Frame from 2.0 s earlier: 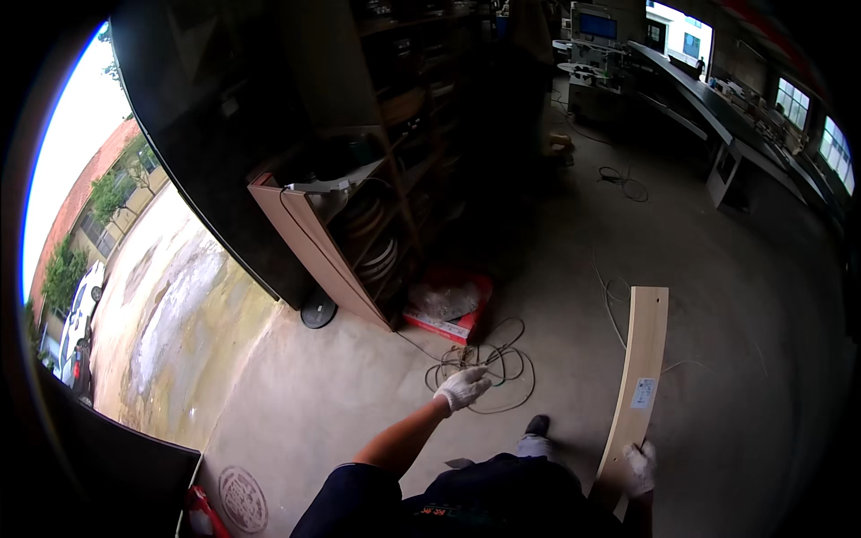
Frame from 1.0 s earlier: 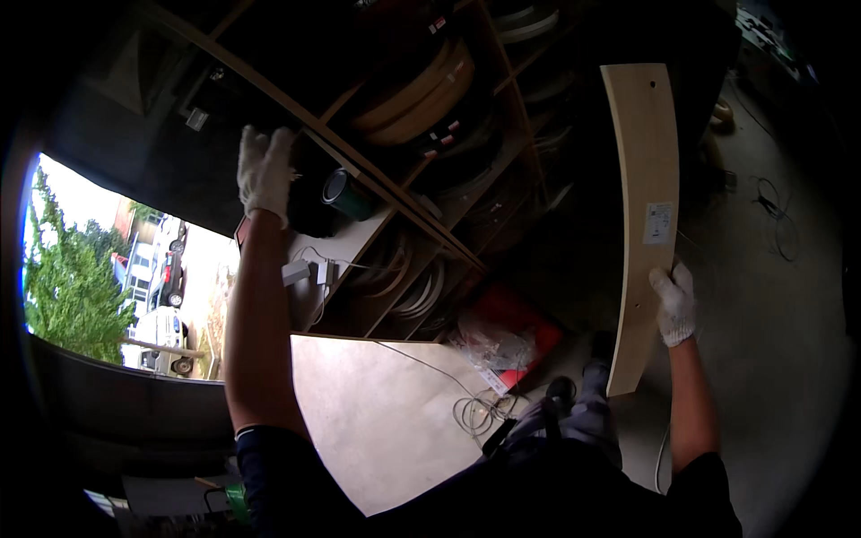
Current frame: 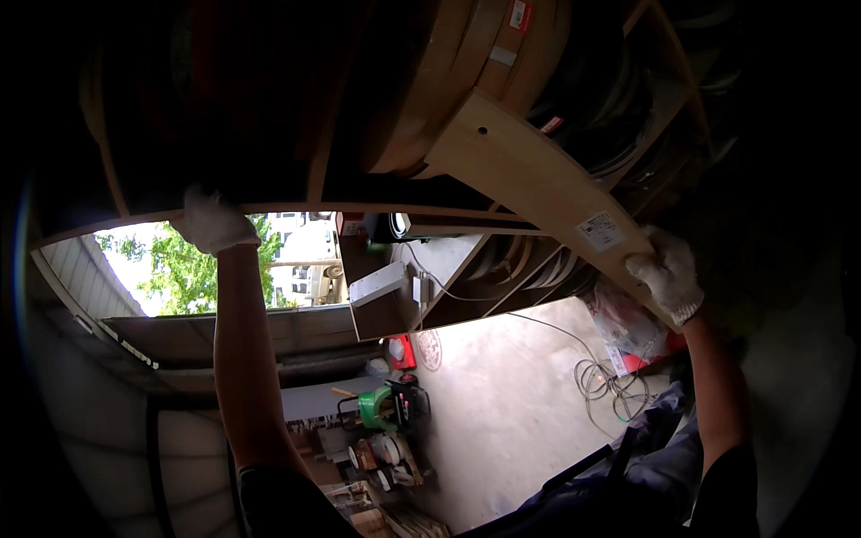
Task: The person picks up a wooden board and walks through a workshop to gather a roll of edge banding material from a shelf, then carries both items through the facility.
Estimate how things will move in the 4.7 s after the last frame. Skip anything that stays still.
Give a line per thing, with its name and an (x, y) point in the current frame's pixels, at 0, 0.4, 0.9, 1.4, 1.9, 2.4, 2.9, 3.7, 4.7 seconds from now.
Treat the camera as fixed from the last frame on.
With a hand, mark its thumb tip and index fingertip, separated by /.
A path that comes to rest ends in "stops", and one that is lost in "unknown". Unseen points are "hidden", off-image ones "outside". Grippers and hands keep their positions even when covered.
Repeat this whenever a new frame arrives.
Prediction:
long light wooden board with white label: (592, 234) (588, 230) (608, 239) (586, 234) (585, 280) (664, 353) (685, 410) (684, 416) (691, 414)
left hand: (205, 182)/(190, 186) (207, 167)/(199, 171) (192, 179)/(189, 171) (194, 180)/(189, 183) (202, 178)/(193, 180) (221, 169)/(202, 176) (208, 171)/(197, 167) (234, 190)/(208, 176) (236, 184)/(207, 184)
right hand: (633, 262)/(633, 245) (624, 261)/(624, 249) (632, 269)/(633, 261) (624, 259)/(623, 251) (620, 306)/(624, 299) (678, 380)/(686, 372) (690, 431)/(696, 435) (690, 440)/(696, 439) (700, 438)/(708, 436)

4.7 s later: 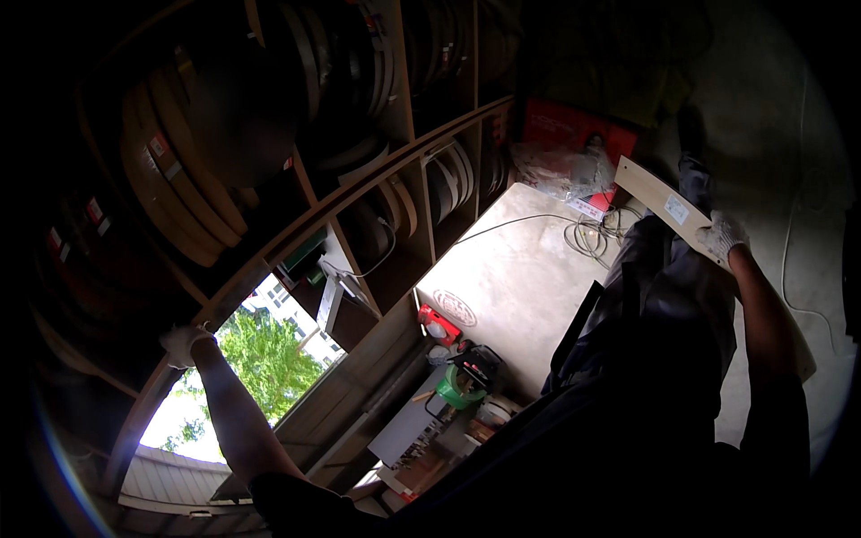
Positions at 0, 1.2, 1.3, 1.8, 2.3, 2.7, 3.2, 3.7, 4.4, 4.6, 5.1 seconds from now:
long light wooden board with white label: (675, 213) (687, 147) (687, 139) (641, 60) (159, 153) (116, 251) (122, 242) (125, 252) (90, 240) (75, 221) hidden
left hand: (189, 321)/(174, 337) (184, 315)/(187, 318) (186, 320)/(189, 324) (186, 319)/(188, 328) (181, 309)/(182, 318) (184, 310)/(182, 322) (184, 311)/(181, 321) (185, 308)/(181, 322) (210, 270)/(200, 293) (215, 274)/(204, 294) (213, 271)/(214, 270)
right hand: (702, 230)/(713, 223) (719, 176)/(730, 174) (717, 171)/(729, 169) (691, 99)/(705, 94) (181, 176)/(189, 128) (124, 274)/(135, 227) (132, 258)/(141, 225) (136, 268)/(144, 235) (111, 265)/(113, 229) (101, 254)/(105, 209) unknown

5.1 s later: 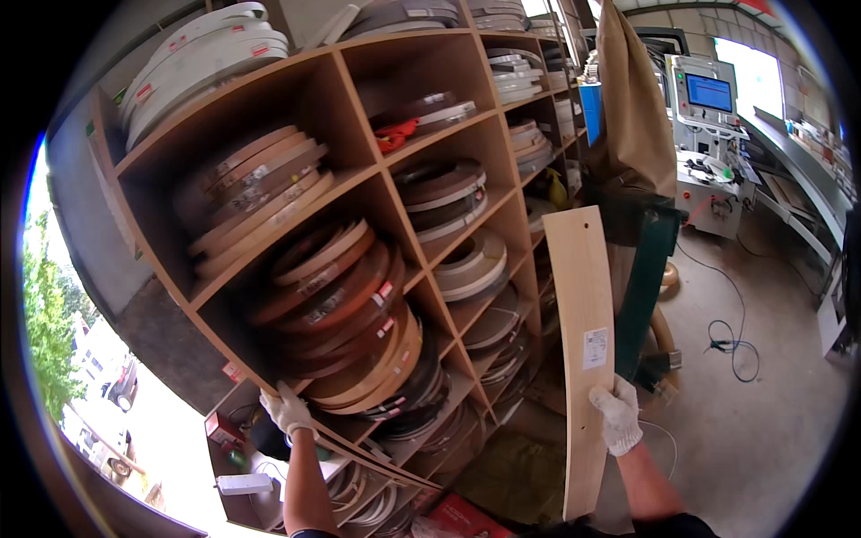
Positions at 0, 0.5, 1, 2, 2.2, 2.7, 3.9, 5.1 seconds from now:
long light wooden board with white label: (588, 350) (726, 368) (731, 360) (771, 324) (762, 304) (771, 297) (786, 276) (741, 208)
left hand: (279, 384)/(267, 380) (458, 531)/(453, 527) (499, 490)/(495, 488) (634, 488)/(630, 485) (644, 521)/(637, 525) (724, 425)/(711, 431) (702, 450)/(694, 459) (716, 254)/(709, 259)
right hand: (593, 393)/(590, 380) (726, 400)/(725, 391) (742, 387)/(742, 382) (781, 342)/(775, 337) (774, 319)/(767, 315) (783, 307)/(778, 305) (795, 286)/(791, 284) (749, 211)/(746, 212)

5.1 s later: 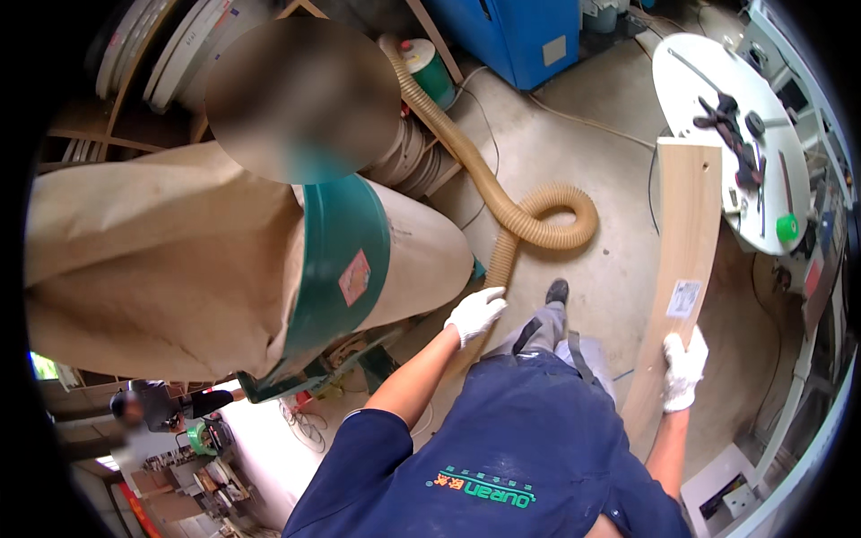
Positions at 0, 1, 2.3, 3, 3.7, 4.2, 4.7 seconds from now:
long light wooden board with white label: (675, 299) outside hidden hidden hidden hidden hidden
left hand: (503, 305)/(501, 291) (493, 144)/(490, 151) outside/(610, 2) outside outside unknown
right hand: (671, 336)/(673, 323) outside unknown

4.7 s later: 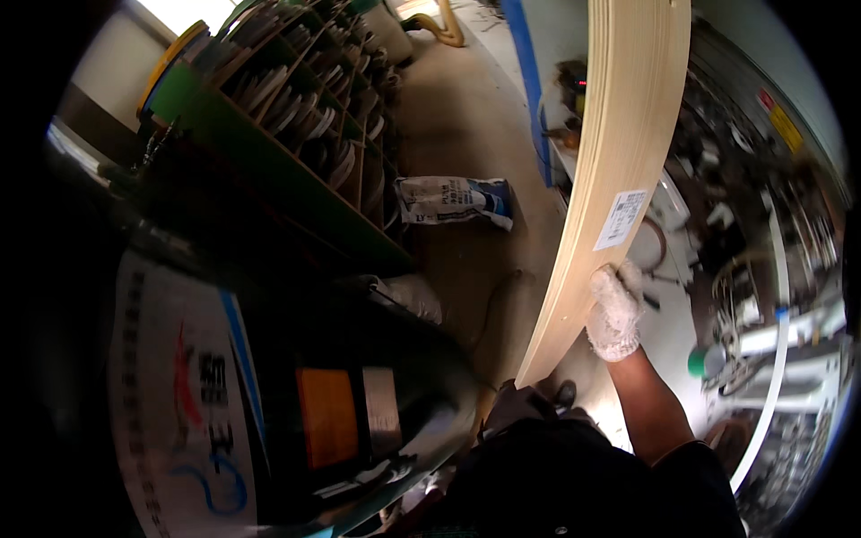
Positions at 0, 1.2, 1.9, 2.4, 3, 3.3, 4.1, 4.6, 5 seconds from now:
long light wooden board with white label: (608, 219) (454, 23) (469, 5) (437, 19) (417, 27) (413, 19) (422, 5) outside outside
left hand: (460, 461)/(464, 457) (451, 197)/(453, 205) (399, 102)/(398, 107) (352, 47)/(340, 48) (351, 56)/(336, 56) (372, 46)/(360, 48) unknown
right hand: (600, 276)/(593, 249) (457, 28)/(455, 28) (467, 5)/(472, 7) (440, 16)/(441, 18) (422, 23)/(423, 25) (416, 17)/(417, 18) (425, 4)/(429, 5) outside/(437, 1) outside

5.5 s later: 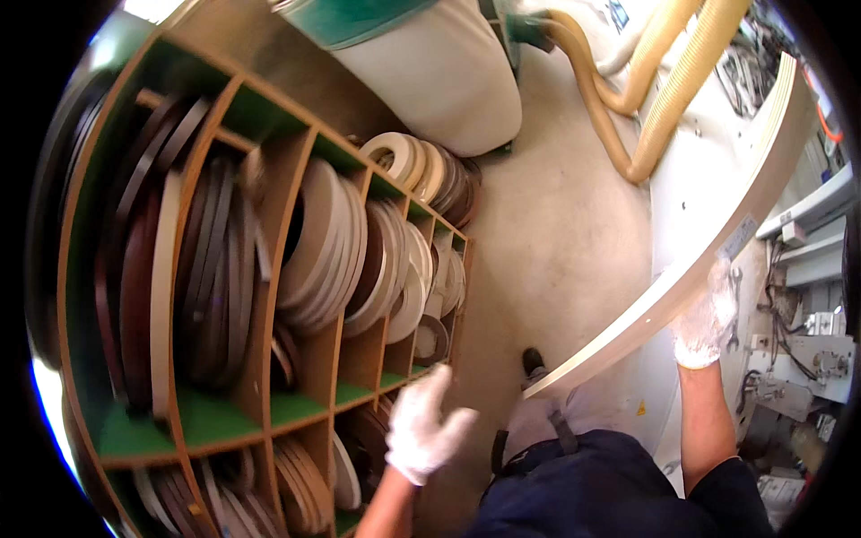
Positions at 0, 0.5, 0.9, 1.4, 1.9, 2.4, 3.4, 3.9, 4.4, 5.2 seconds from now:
long light wooden board with white label: (720, 245) (595, 215) (525, 204) (412, 154) (401, 149) (400, 153) (375, 158) (397, 158) (397, 160) (412, 158)
left hand: (467, 418)/(440, 374) (532, 279)/(505, 264) (509, 194)/(487, 203) (405, 111)/(392, 122) (390, 116)/(381, 124) (391, 118)/(381, 128) (358, 117)/(350, 122) (383, 122)/(374, 128) (384, 124)/(376, 130) (408, 137)/(392, 134)
right hand: (721, 269)/(706, 252) (601, 220)/(587, 221) (532, 204)/(520, 208) (504, 208)/(506, 209) (500, 219)/(496, 222) (498, 223)/(493, 226) (502, 222)/(500, 224) stops

